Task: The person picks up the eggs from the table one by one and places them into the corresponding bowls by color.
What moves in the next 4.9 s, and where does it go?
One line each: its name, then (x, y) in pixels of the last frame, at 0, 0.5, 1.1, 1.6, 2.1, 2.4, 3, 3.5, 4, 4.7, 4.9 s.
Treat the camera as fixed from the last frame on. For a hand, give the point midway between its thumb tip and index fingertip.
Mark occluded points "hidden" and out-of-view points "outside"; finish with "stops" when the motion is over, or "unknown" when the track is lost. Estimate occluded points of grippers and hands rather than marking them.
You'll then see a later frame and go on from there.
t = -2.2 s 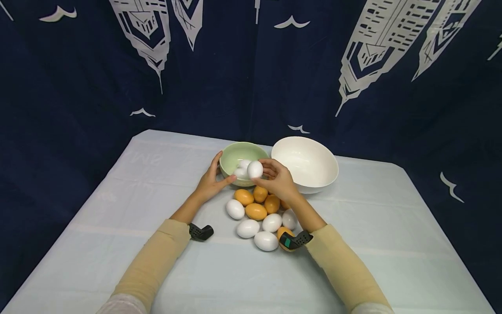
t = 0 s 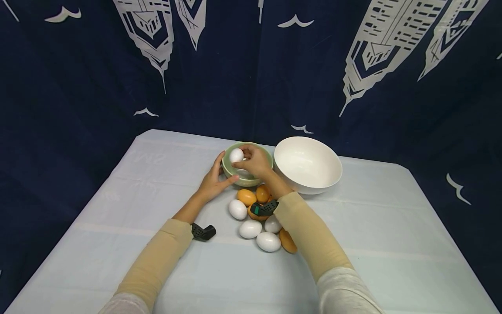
white egg: (236, 156) (235, 160) (234, 165) stops
right hand: (241, 156) (240, 161) (240, 166) (239, 166) (241, 163) (245, 165) (255, 169) (264, 175) (275, 185) (289, 197) (293, 200)

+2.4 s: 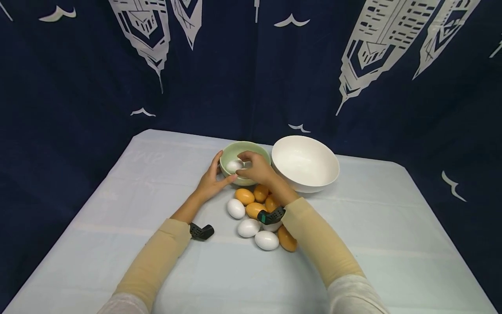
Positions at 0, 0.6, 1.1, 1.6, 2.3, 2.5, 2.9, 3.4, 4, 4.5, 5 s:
right hand: (243, 164) (253, 168) (261, 175) (273, 184) (287, 196) (291, 198) (297, 207) (301, 213) (299, 215) stops

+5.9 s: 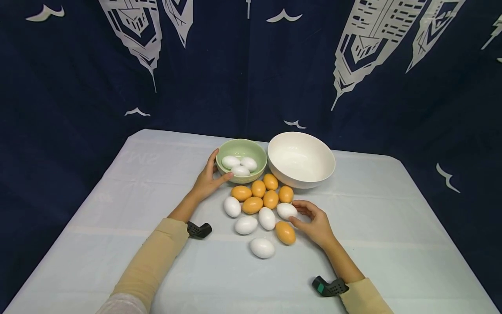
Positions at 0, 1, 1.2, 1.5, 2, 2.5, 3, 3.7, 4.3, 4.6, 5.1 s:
white egg: (286, 211) (284, 212) (285, 213) (287, 211) (288, 202) (283, 190) (275, 180) (262, 165) (250, 155) (246, 151) (240, 146)
right hand: (296, 211) (292, 214) (293, 214) (295, 213) (296, 203) (292, 191) (284, 181) (270, 166) (259, 157) (253, 153) (248, 147)

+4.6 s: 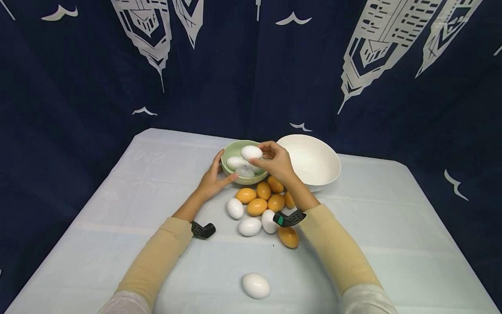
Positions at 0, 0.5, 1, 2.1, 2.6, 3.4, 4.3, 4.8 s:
right hand: (259, 154) (254, 148) (251, 149) (251, 155) (251, 157) (253, 156) (259, 169) (268, 179)

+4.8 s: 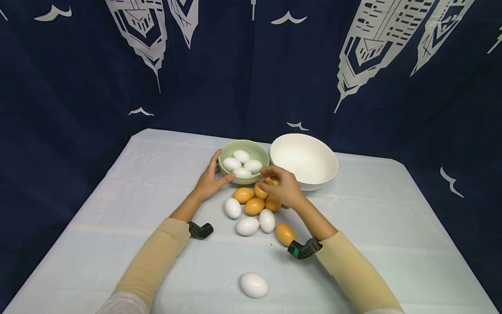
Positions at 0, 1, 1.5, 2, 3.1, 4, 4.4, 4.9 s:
white egg: (267, 221) (267, 221) (267, 221) (267, 220) (268, 220) (265, 206) (262, 195) (260, 185)
right hand: (265, 178) (275, 210) (274, 218) (272, 220) (272, 220) (271, 205) (268, 195) (264, 186)

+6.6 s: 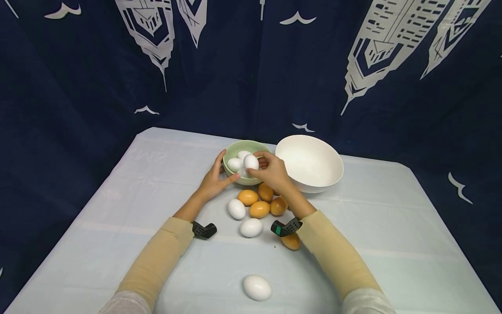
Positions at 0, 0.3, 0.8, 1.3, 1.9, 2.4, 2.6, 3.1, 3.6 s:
right hand: (256, 163) (255, 161) (253, 160) (253, 160) (259, 166) (266, 178) (266, 184) (267, 199) (268, 212)

